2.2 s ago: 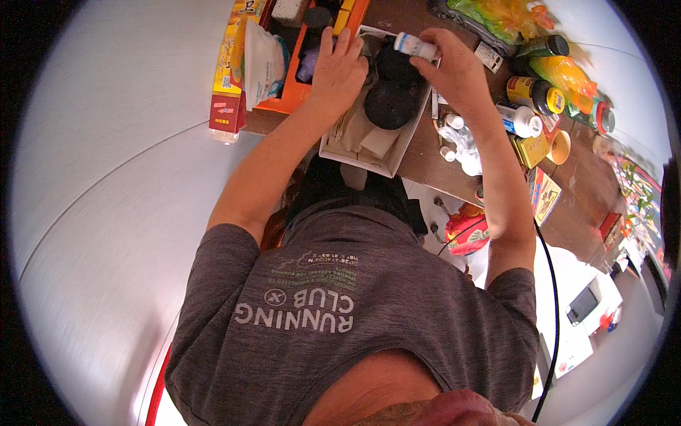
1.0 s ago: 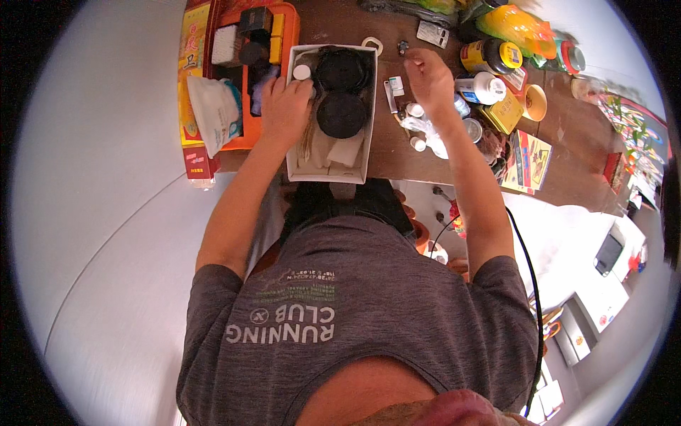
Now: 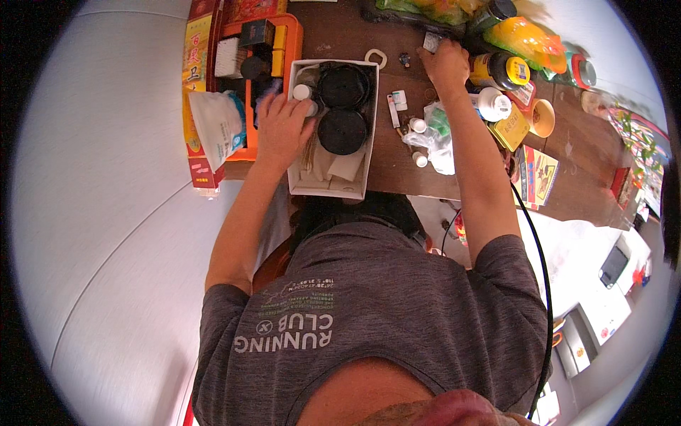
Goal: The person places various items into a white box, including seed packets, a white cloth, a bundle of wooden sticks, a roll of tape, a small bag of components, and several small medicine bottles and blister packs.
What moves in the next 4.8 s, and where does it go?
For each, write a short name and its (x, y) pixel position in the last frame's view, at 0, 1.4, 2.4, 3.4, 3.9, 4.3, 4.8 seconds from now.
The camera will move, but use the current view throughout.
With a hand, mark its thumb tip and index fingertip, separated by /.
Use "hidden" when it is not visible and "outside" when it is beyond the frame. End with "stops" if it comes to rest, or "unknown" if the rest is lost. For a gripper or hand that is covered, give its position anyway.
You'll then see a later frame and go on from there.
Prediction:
blister pack of capsules: (433, 43) (356, 150) (339, 130) stops
clear plastic bag of medicine packs: (437, 136) (437, 136) (437, 136) (467, 144) (473, 150) (465, 151) (477, 163)
small white bottle with red print: (419, 160) hidden (424, 167) hidden hidden (381, 188) (381, 188)
left hand: (312, 120)/(308, 100) (349, 160)/(349, 159) (331, 140)/(330, 147) (414, 162)/(402, 137) (438, 152)/(431, 141) (457, 153)/(451, 154) (484, 154)/(479, 154)
right hand: (423, 49)/(445, 46) (382, 146)/(376, 143) (417, 174)/(428, 160) (484, 152)/(482, 148) (484, 150)/(480, 147) (483, 149)/(480, 143) (467, 164)/(475, 161)

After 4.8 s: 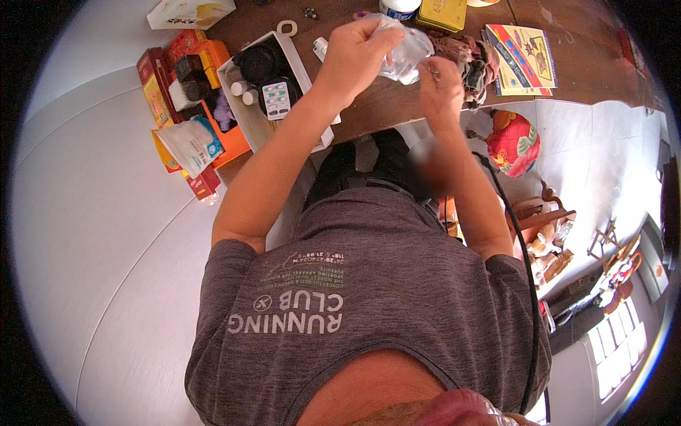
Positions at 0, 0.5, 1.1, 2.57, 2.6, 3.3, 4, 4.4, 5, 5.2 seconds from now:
blister pack of capsules: (276, 100) (276, 100) (276, 100) (369, 93) (369, 93) hidden hidden hidden hidden hidden
clear plastic bag of medicine packs: (402, 51) (391, 59) (396, 90) (395, 88) (396, 87) (394, 100) stops
small white bottle with dark blue stripe: (346, 58) (346, 58) (346, 58) (346, 58) (346, 58) (348, 55) (296, 80) (286, 88) (248, 94) (251, 88)
left hand: (397, 36)/(400, 43) (382, 51)/(383, 37) (382, 105)/(384, 103) (354, 103)/(363, 93) (353, 102)/(362, 93) (337, 121)/(347, 119) (295, 91)/(294, 74) (284, 99)/(285, 86) (255, 98)/(244, 91) (259, 90)/(246, 83)
right hand: (420, 67)/(428, 60) (450, 61)/(449, 55) (403, 57)/(406, 42) (401, 101)/(399, 88) (401, 101)/(399, 87) (347, 59)/(351, 45) (312, 85)/(298, 50) (306, 82)/(294, 58) (329, 41)/(337, 23) (330, 42)/(337, 24)

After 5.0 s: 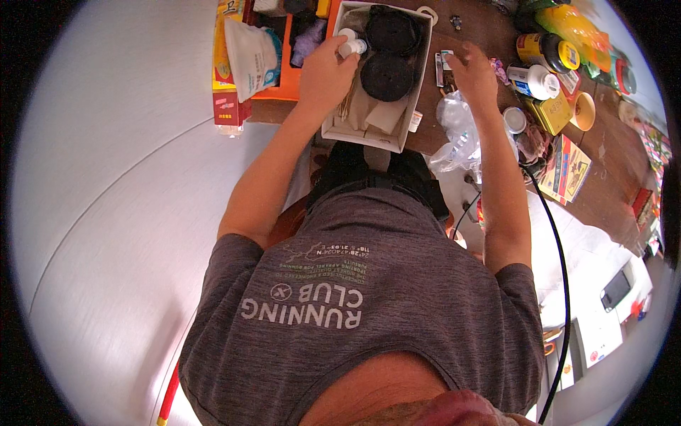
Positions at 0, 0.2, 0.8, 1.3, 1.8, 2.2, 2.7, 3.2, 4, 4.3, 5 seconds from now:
small white bottle with dark blue stripe: (353, 47) (359, 44) (364, 49) (368, 53) (370, 52) (368, 49) (368, 49) hidden hidden hidden (370, 49)
small white bottle with green label: (447, 59) (448, 58) (449, 46) (439, 43) (436, 40) (425, 43) (409, 52) (381, 52) hidden hidden (360, 34)
left hand: (356, 56)/(345, 39) (365, 51)/(353, 33) (367, 56)/(368, 39) (371, 62)/(372, 43) (372, 60)/(370, 40) (370, 53)/(367, 38) (373, 56)/(364, 37) (391, 72)/(382, 44) (363, 56)/(364, 59) (362, 53)/(364, 55) (353, 70)/(348, 69)
right hand: (450, 55)/(465, 45) (448, 55)/(462, 44) (454, 47)/(456, 32) (457, 47)/(449, 24) (447, 47)/(443, 25) (447, 46)/(433, 32) (433, 42)/(420, 37) (402, 45)/(397, 39) (364, 34)/(361, 27) (365, 43)/(361, 33) (441, 22)/(453, 16)

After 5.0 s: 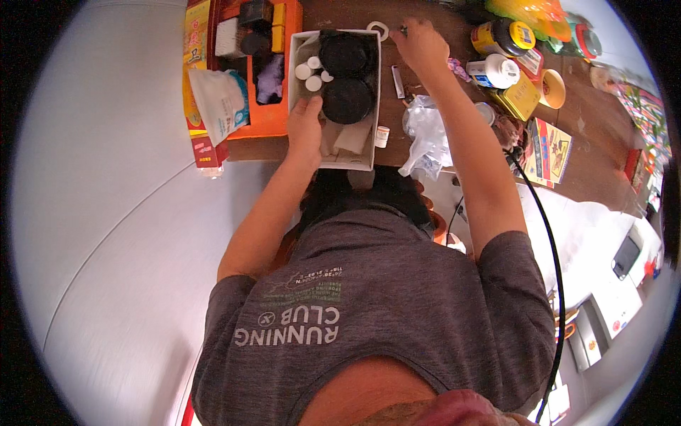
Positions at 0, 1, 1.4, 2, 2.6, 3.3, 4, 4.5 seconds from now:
small white bottle with red print: (382, 136) (382, 136) (384, 135) (387, 133) (391, 138) (352, 129) (376, 145) (370, 152)
roll of white tape: (377, 31) (379, 98) (346, 147) stops
small dark metal component: (402, 30) hidden hidden (359, 135) stops
left hand: (316, 97)/(314, 96) (300, 103)/(307, 103) (321, 95)/(352, 104) (363, 117)/(356, 129) (364, 154)/(357, 125) (363, 144)/(358, 124) (383, 159)/(380, 132) (382, 166)/(374, 122)
right hand: (393, 33)/(405, 25) (386, 94)/(387, 81) (360, 143)/(361, 137) (388, 146)/(394, 127) (384, 154)/(387, 140) (405, 136)/(406, 123) (383, 149)/(381, 138) (383, 160)/(381, 142)

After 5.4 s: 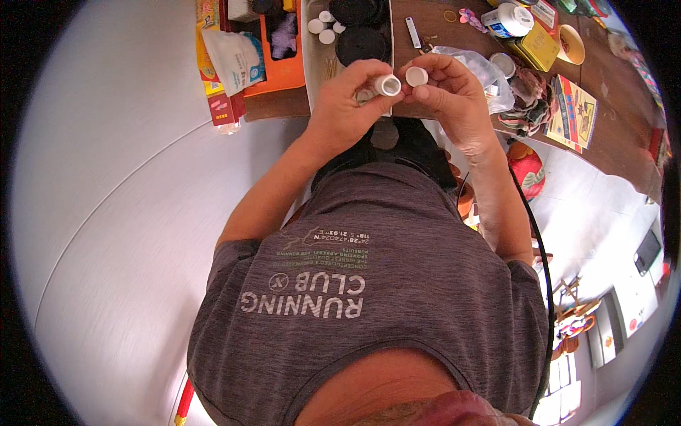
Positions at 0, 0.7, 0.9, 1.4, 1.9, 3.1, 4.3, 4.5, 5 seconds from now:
clear plastic bag of medicine packs: (481, 78) (481, 78) (481, 78) (481, 78) (481, 78) (481, 78) (481, 78) (481, 78) (458, 79)
small white bottle with red print: (387, 85) (388, 89) (384, 96) (378, 98) (371, 101) (380, 94) stops
bunch of keys: (427, 46) (427, 46) (427, 46) (427, 46) (427, 46) (427, 51) (401, 69) (365, 76) (332, 79)
left hand: (396, 97)/(389, 73) (387, 100)/(387, 66) (386, 104)/(386, 65) (380, 109)/(375, 68) (376, 112)/(370, 77) (364, 95)/(368, 81) (404, 75)/(412, 69) (365, 84)/(368, 77) (332, 70)/(336, 69)
right hand: (418, 88)/(414, 64) (400, 100)/(395, 78) (397, 103)/(392, 88) (382, 107)/(391, 93) (378, 108)/(382, 92) (421, 56)/(434, 43) (400, 85)/(400, 79) (383, 100)/(391, 89) (461, 99)/(473, 65)

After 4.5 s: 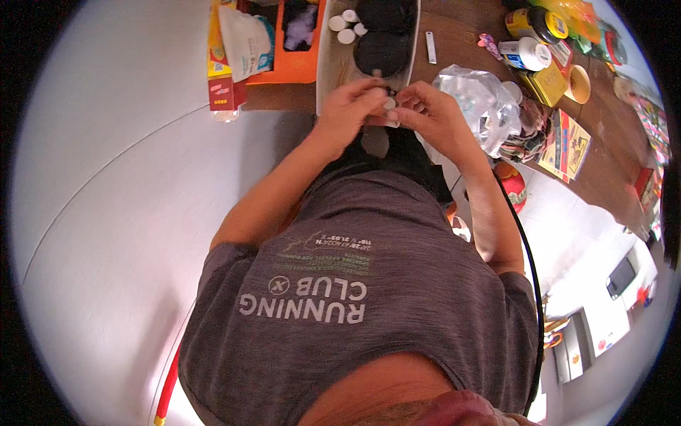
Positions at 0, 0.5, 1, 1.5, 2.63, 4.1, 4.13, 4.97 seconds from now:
clear plastic bag of medicine packs: (479, 104) (468, 101) (466, 114) (435, 93) (449, 99) (467, 100) (466, 100) (450, 109)
bunch of keys: (379, 83) (341, 80) (345, 87) (342, 86) (344, 79) (388, 46) stops
pink flower hair clip: (488, 44) (488, 44) (488, 44) (488, 44) (484, 48) (376, 22) stops
left hand: (379, 92)/(381, 85) (342, 71)/(346, 70) (344, 69)/(346, 63) (343, 67)/(343, 59) (342, 62)/(346, 62) (379, 37)/(363, 25) (379, 36)/(363, 24) (419, 52)/(418, 51)
right hand: (396, 111)/(404, 101) (466, 120)/(484, 90) (485, 145)/(482, 121) (463, 129)/(466, 103) (496, 77)/(497, 72) (419, 85)/(427, 70) (427, 86)/(435, 71) (471, 55)/(472, 49)

